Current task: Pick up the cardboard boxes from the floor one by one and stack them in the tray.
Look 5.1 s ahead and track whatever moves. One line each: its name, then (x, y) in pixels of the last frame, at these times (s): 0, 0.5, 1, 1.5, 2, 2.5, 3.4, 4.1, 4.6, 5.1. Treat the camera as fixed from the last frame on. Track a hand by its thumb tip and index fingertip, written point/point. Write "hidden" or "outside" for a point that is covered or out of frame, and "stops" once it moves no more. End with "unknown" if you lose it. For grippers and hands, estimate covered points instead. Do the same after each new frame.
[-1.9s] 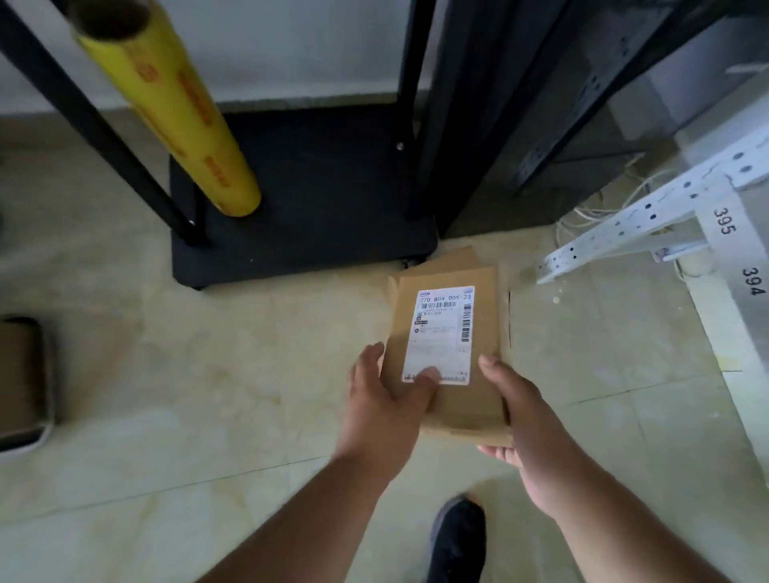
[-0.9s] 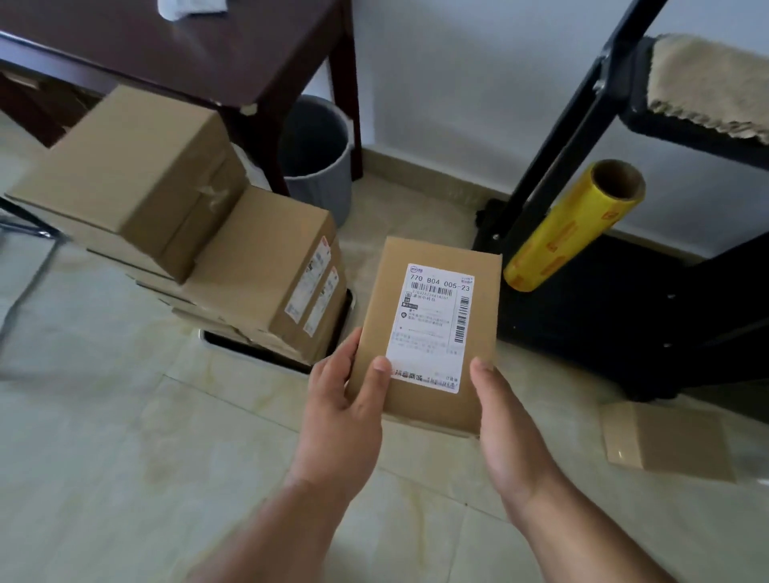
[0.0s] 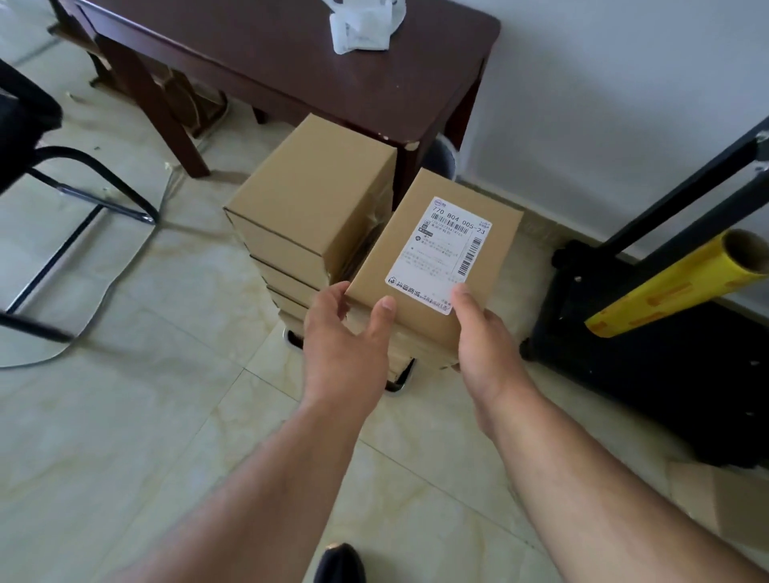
cardboard box with white shipping label on top: (435, 264) (428, 258) (419, 249) (415, 250) (385, 247) stops
plain-topped brown cardboard box: (723, 502) (723, 502) (723, 502) (723, 502) (723, 502) (723, 502) (727, 498) (711, 489) (680, 428) (668, 403)
left hand: (385, 289)/(349, 277) (367, 298)/(373, 304) (363, 291)/(362, 302) (357, 289)/(355, 296) (452, 395)/(423, 396) outside/(697, 453) (767, 522)/(722, 501) (727, 505)/(708, 481) (694, 437)/(673, 409) (689, 395)/(596, 328)
right hand: (456, 286)/(440, 294) (443, 283)/(435, 276) (431, 273)/(422, 267) (430, 273)/(433, 274) (556, 342)/(534, 345) outside outside outside outside outside

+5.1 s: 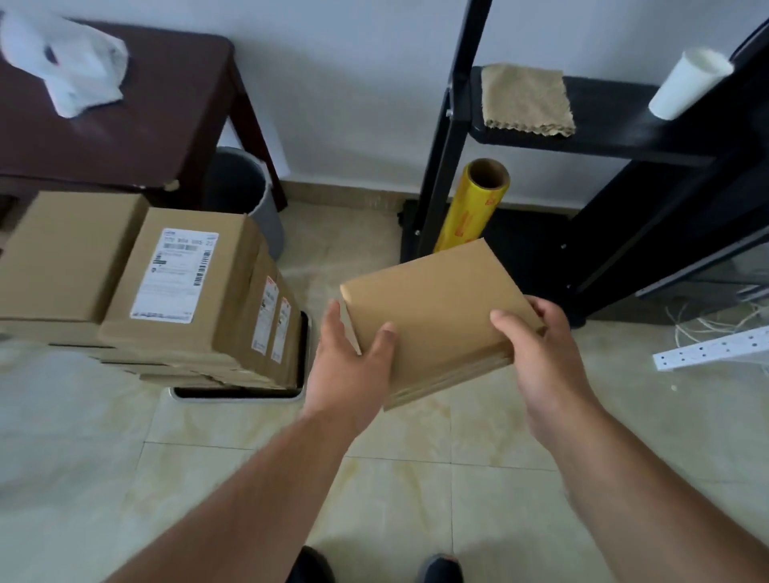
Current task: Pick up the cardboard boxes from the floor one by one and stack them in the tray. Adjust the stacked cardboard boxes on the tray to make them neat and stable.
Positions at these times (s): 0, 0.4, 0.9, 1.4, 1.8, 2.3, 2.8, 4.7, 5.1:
cardboard box with white shipping label on top: (183, 286) (183, 286) (183, 286) (183, 286) (183, 286) (183, 286) (183, 286) (183, 286) (207, 319)
plain-topped brown cardboard box: (439, 319) (426, 309) (412, 332) (372, 296) (236, 210) (23, 204) (66, 234) hidden hidden
left hand: (386, 319)/(332, 292) (361, 299)/(321, 277) (358, 349)/(345, 329) (292, 342)/(287, 311) (57, 260)/(87, 249) outside outside unknown
right hand: (498, 309)/(513, 296) (493, 287)/(512, 280) (480, 272)/(514, 260) (397, 263)/(422, 250) (227, 233)/(253, 201) outside/(34, 201) (34, 229)/(74, 233) (109, 393)/(140, 293) (105, 383)/(134, 319)

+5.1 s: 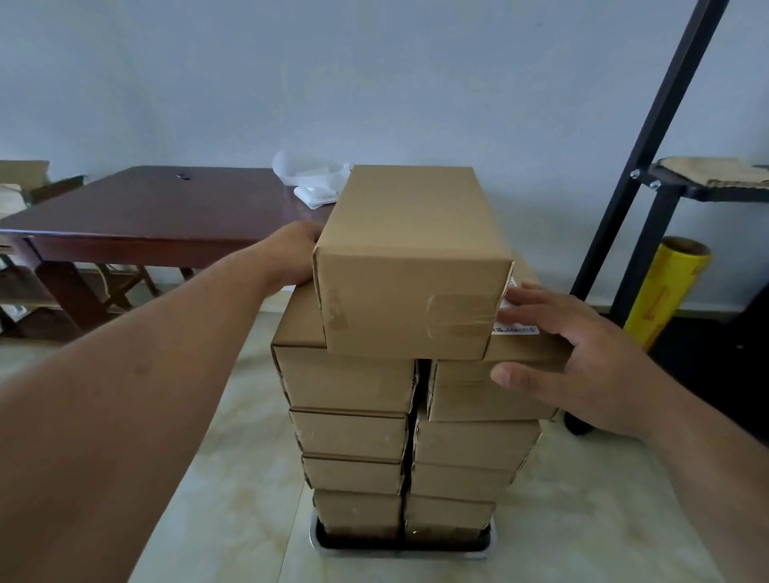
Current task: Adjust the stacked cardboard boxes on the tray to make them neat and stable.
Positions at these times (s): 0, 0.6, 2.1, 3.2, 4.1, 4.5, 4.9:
cardboard box with white shipping label on top: (499, 355) (490, 362) (503, 335) (502, 342) stops
plain-topped brown cardboard box: hidden (407, 248) (416, 241) (422, 253) stops
right hand: (497, 378)/(488, 314) (446, 326)/(461, 286) (555, 368)/(549, 292) (528, 406)/(525, 340) (495, 417)/(507, 354) (503, 415)/(506, 361) (499, 431)/(503, 364)

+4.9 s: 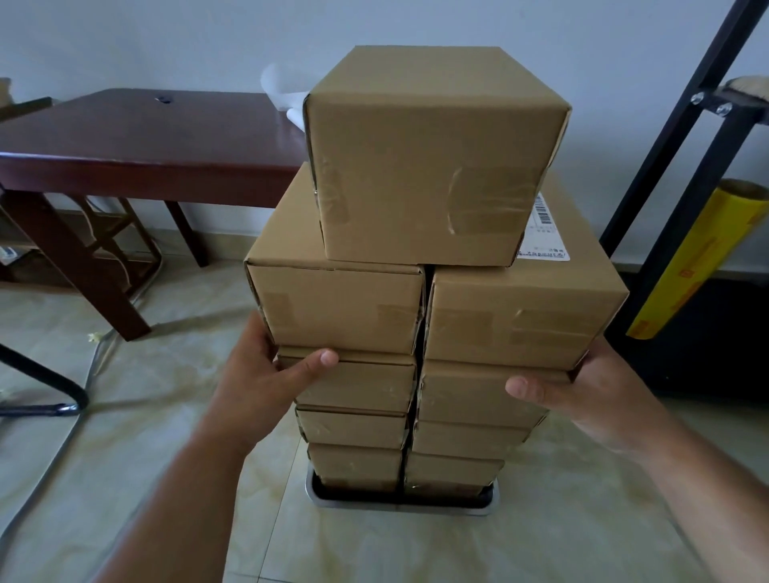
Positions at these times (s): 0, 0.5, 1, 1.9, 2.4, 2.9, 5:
left hand: (336, 356)/(309, 310) (342, 360)/(312, 307) (331, 350)/(311, 304) (279, 426)/(290, 393) (331, 457)/(325, 416) (325, 457)/(323, 414) (271, 309)/(303, 327)
right hand: (516, 391)/(525, 315) (513, 387)/(524, 317) (517, 390)/(527, 314) (576, 394)/(542, 385) (500, 452)/(497, 419) (468, 498)/(474, 503) (360, 501)/(357, 477)

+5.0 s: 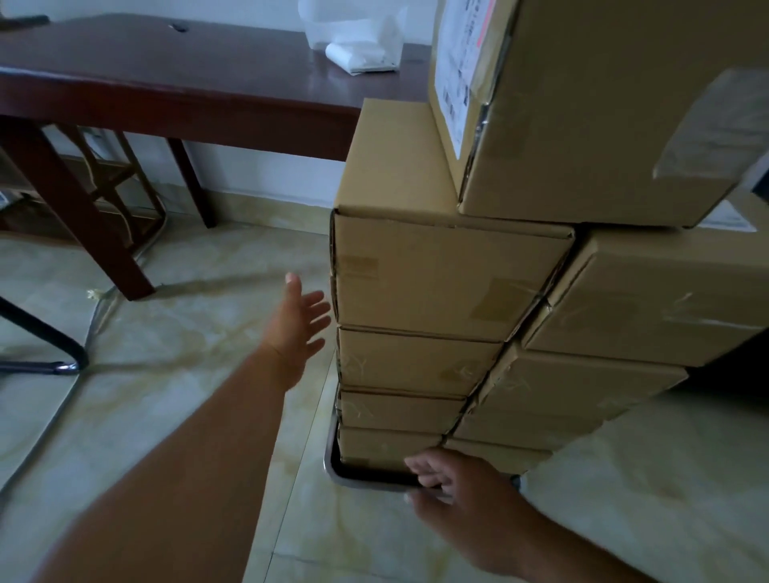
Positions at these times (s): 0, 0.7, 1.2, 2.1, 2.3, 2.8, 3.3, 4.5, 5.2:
cardboard box with white shipping label on top: (661, 282) (661, 282) (661, 282) (661, 282) (661, 282) (660, 260) (666, 258) (759, 229) (759, 229)
plain-topped brown cardboard box: (595, 102) (595, 102) (595, 102) (595, 102) (595, 102) (595, 102) (595, 102) (626, 22) (642, 48)
left hand: (304, 271)/(333, 295) (343, 339)/(372, 342) (347, 349)/(372, 349) (345, 311)/(387, 307) (334, 298)/(381, 293) (295, 230)/(359, 212) (314, 181)/(371, 175) (514, 59)/outside (578, 172)/outside
right hand: (406, 488)/(399, 461) (625, 363)/(575, 371) (588, 381)/(544, 380) (613, 341)/(576, 329) (630, 332)/(592, 322) (736, 272)/(678, 245) outside/(714, 216) outside outside

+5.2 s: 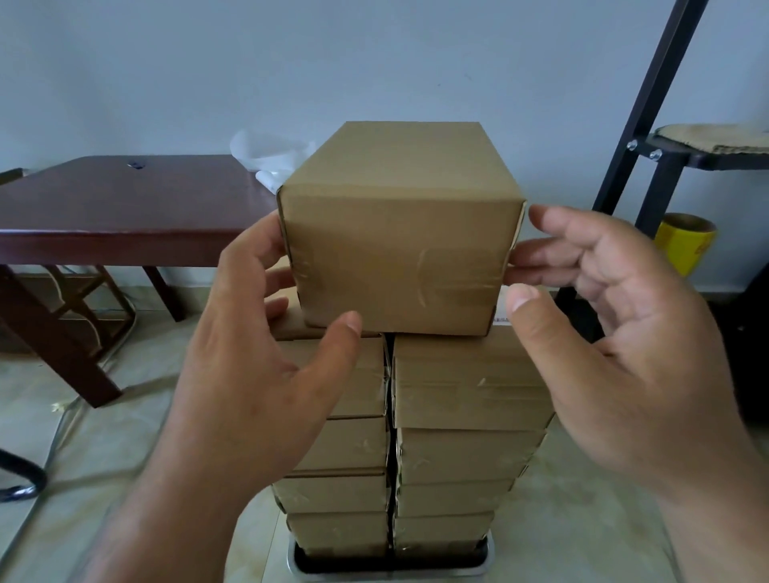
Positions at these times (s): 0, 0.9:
cardboard box with white shipping label on top: (471, 370) (483, 355)
left hand: (357, 322)/(304, 214) (223, 294)/(247, 309)
right hand: (525, 291)/(534, 210) (541, 281)/(490, 287)

